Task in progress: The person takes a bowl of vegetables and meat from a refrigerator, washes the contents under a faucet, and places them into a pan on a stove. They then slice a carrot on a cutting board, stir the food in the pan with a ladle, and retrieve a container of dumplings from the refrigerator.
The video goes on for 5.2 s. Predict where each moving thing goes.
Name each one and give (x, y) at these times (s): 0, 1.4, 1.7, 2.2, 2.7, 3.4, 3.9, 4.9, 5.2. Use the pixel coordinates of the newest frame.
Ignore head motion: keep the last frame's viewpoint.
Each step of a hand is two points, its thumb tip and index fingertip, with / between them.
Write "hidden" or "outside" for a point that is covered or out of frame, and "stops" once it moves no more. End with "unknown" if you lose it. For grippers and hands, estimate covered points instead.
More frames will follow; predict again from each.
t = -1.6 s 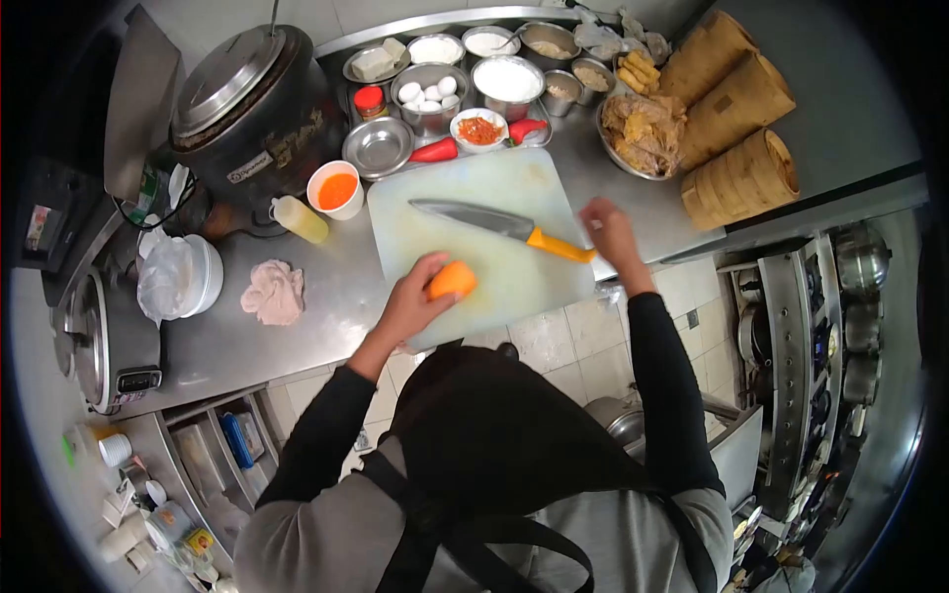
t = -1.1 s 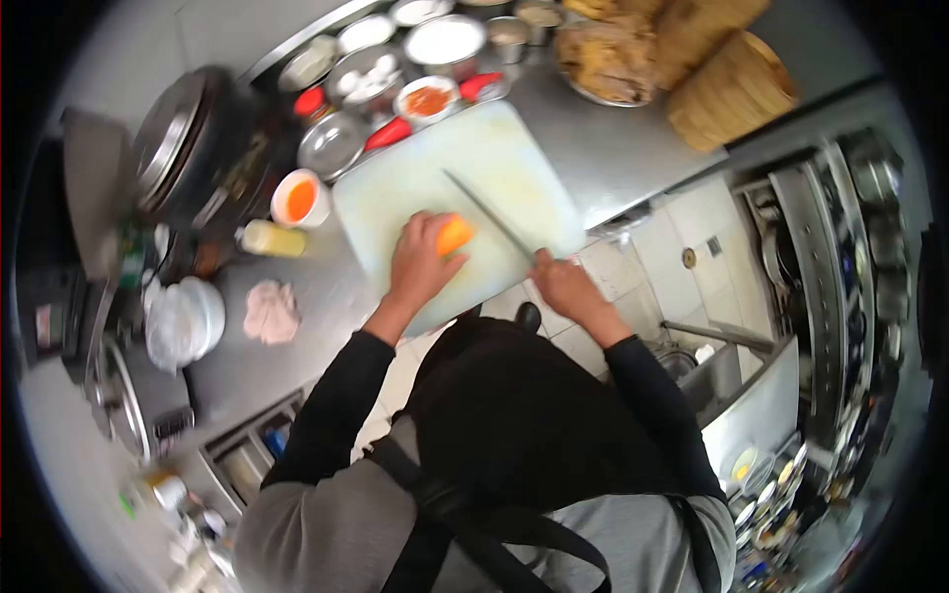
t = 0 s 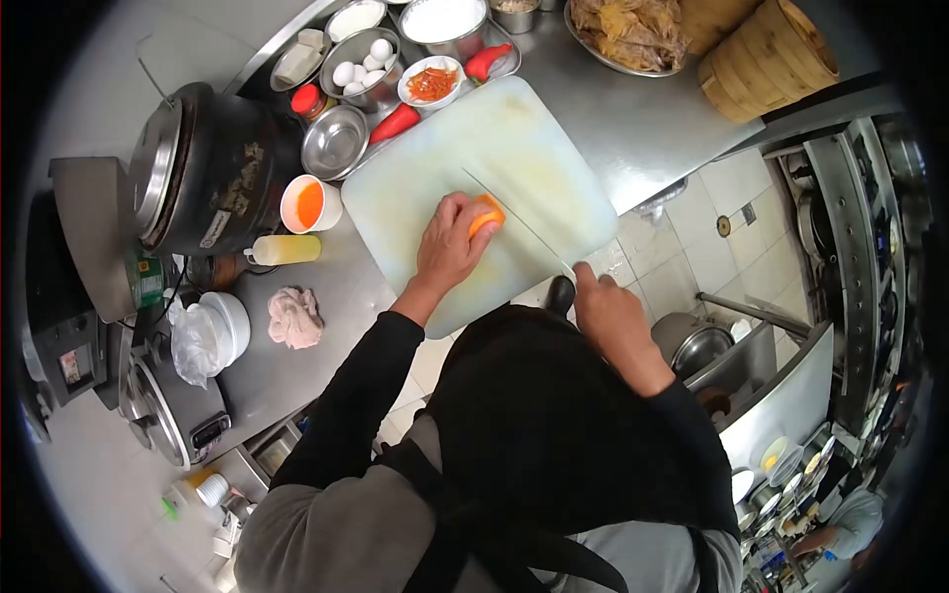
chef's knife with orange handle: (538, 240) (537, 253) (494, 200) (521, 240) (538, 254) (520, 234) (491, 204) (533, 256) (502, 226)
right hand: (587, 293)/(590, 282) (592, 322)/(586, 296) (543, 260)/(538, 241) (569, 299)/(564, 274) (590, 320)/(584, 294) (580, 294)/(578, 275) (537, 248)/(533, 235) (590, 313)/(587, 297) (546, 275)/(546, 262)

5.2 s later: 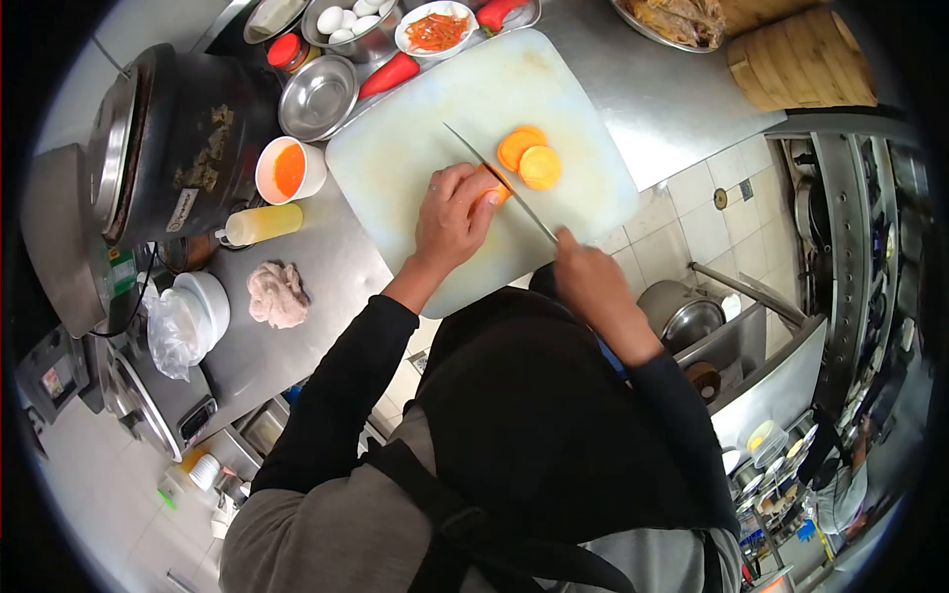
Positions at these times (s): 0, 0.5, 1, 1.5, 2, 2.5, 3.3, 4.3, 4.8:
chef's knife with orange handle: (522, 203) (562, 247) (516, 162) (533, 201) (534, 201) (529, 243) (483, 202) (538, 262) (523, 240)
carrot: (491, 190) (487, 189) (466, 196) (437, 209) (453, 226) (463, 217) (461, 217) stops
left hand: (493, 195)/(490, 183) (493, 197)/(490, 187) (484, 204)/(462, 170) (447, 223)/(418, 187) (468, 236)/(448, 204) (472, 221)/(467, 205) (469, 221)/(464, 206) (464, 220)/(462, 207) (461, 220)/(460, 209)
right hand: (565, 258)/(565, 243) (613, 311)/(613, 290) (552, 220)/(557, 205) (571, 254)/(580, 247) (562, 241)/(570, 228) (587, 295)/(585, 282) (539, 256)/(533, 238) (600, 327)/(594, 305) (585, 296)/(583, 281)

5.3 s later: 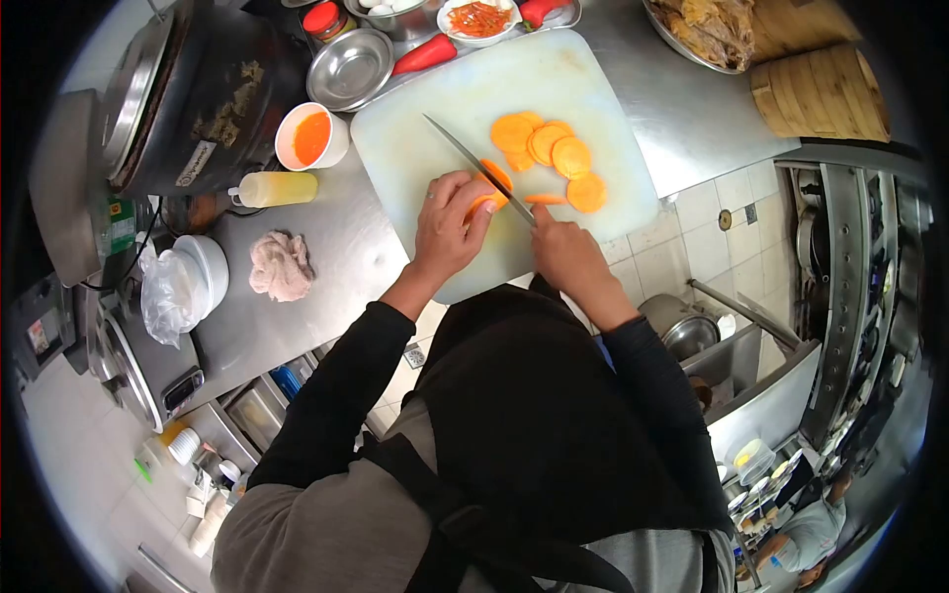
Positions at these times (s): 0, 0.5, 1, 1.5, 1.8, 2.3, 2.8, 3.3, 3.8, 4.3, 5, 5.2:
chef's knife with orange handle: (498, 184) (539, 230) (556, 249) (528, 201) (553, 249) (529, 221) (499, 190) (490, 194) (520, 230) (560, 209) (601, 119) (593, 120)
carrot: (482, 200) (481, 200) (478, 201) (482, 203) (478, 203) (476, 202) (477, 203) (476, 205) (471, 206) (480, 186) (446, 205) (474, 217)
left hand: (490, 205)/(488, 191) (487, 204)/(487, 192) (485, 204)/(485, 192) (485, 206)/(485, 194) (483, 204)/(483, 192) (483, 205)/(481, 194) (481, 203)/(479, 192) (481, 206)/(479, 195) (479, 207)/(476, 196) (499, 236)/(485, 181) (454, 217)/(438, 173) (488, 237)/(479, 197)
right hand: (545, 233)/(543, 218) (596, 288)/(590, 267) (613, 303)/(609, 284) (576, 251)/(575, 237) (610, 305)/(608, 291) (583, 273)/(586, 256) (548, 241)/(546, 225) (532, 236)/(538, 221) (572, 280)/(572, 264) (603, 255)/(612, 232) (618, 153)/(616, 127) (589, 140)/(590, 122)

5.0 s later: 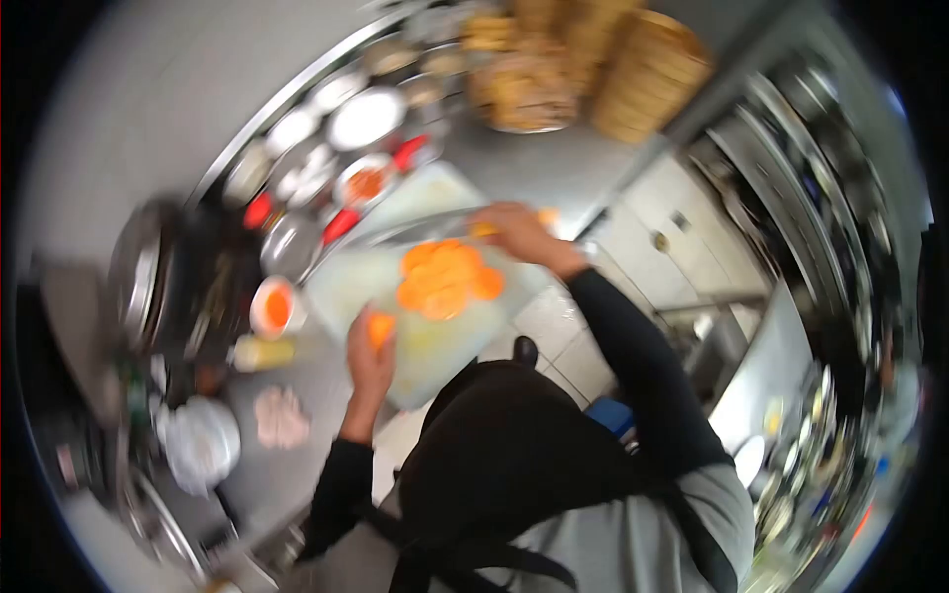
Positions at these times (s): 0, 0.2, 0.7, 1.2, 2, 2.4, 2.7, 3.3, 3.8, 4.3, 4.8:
chef's knife with orange handle: (449, 225) (444, 229) (590, 310) hidden hidden hidden hidden hidden hidden hidden hidden
carrot: (381, 328) (397, 327) (693, 370) (762, 576) hidden hidden hidden hidden hidden hidden hidden
long metal ladle: hidden hidden hidden hidden (828, 195) (828, 195) (828, 195) (837, 191) (841, 190) (846, 197) (846, 189)
left hand: (389, 335)/(368, 307) (409, 337)/(397, 313) (662, 340)/(661, 338) (603, 297)/(601, 291) (685, 237)/(684, 231) (695, 193)/(693, 190) (694, 180)/(690, 177) (723, 179)/(717, 176) (791, 169)/(787, 171) (820, 188)/(816, 191) (820, 182)/(816, 186)
right hand: (485, 241)/(473, 223) (460, 242)/(456, 229) (693, 379)/(699, 361) (760, 575)/(753, 584) (853, 465)/(852, 469) (884, 274)/(884, 275) (864, 217)/(863, 216) (837, 206)/(837, 206) (844, 208)/(845, 209) (849, 212)/(850, 213) (852, 202)/(848, 203)

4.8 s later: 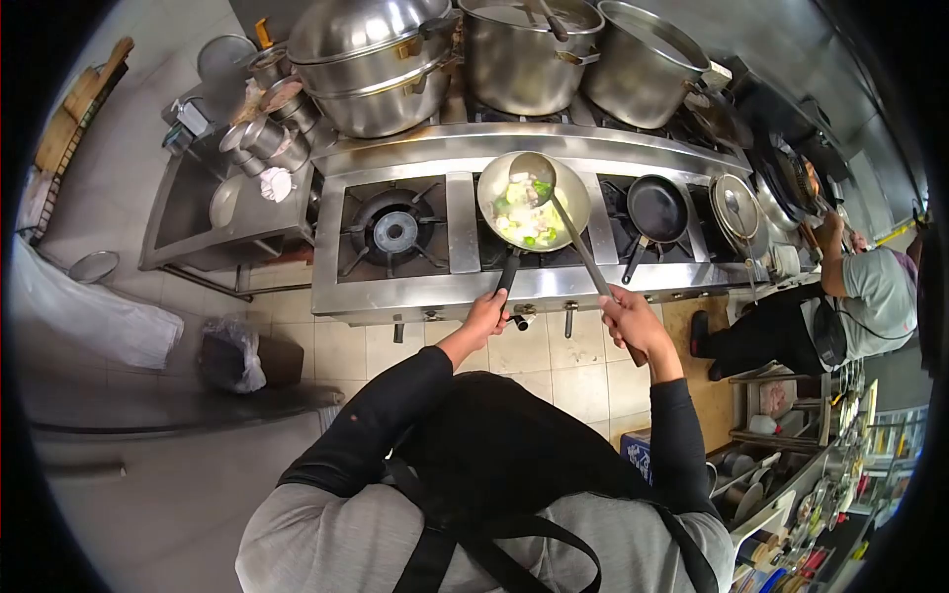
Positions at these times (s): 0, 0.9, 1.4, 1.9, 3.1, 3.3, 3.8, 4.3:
long metal ladle: (575, 240) (584, 237) (573, 260) (562, 280) (582, 269) (570, 251) (565, 251) (545, 267)
left hand: (506, 291)/(507, 301) (488, 321)/(490, 313) (494, 321)/(496, 312) (491, 312)/(500, 320) (502, 290)/(511, 304) (508, 295)/(516, 309) (439, 339)/(434, 331) (91, 467)/(81, 487)
right hand: (603, 297)/(596, 298) (604, 300)/(607, 288) (594, 296)/(585, 299) (590, 354)/(595, 331) (608, 337)/(613, 314) (596, 321)/(603, 298) (591, 317)/(601, 282) (437, 313)/(426, 282)

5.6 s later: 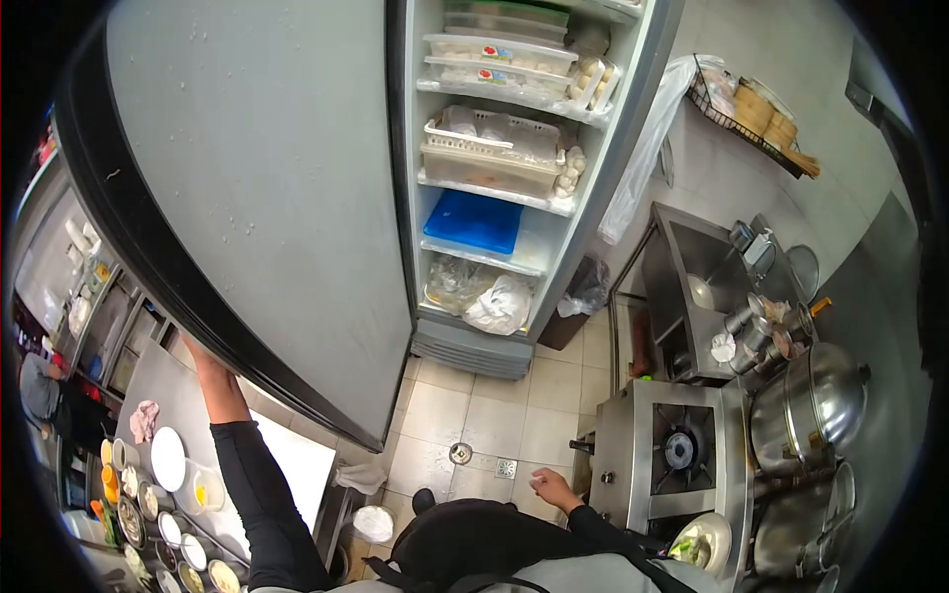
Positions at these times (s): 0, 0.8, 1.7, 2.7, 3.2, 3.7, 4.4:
gray refrigerator door: (259, 208) (253, 248) (252, 189) (225, 139) stops
left hand: (188, 295)/(200, 279) (182, 284)/(194, 271) (193, 283)/(204, 269) (157, 402)/(140, 340) outside/(449, 11) outside/(460, 11) (494, 19)/(497, 17)
right hand: (531, 482)/(533, 476) (525, 484)/(533, 495) (522, 505)/(524, 502) (581, 385)/(587, 389) (560, 11)/(570, 26) (545, 8)/(558, 26) (548, 6)/(568, 24)

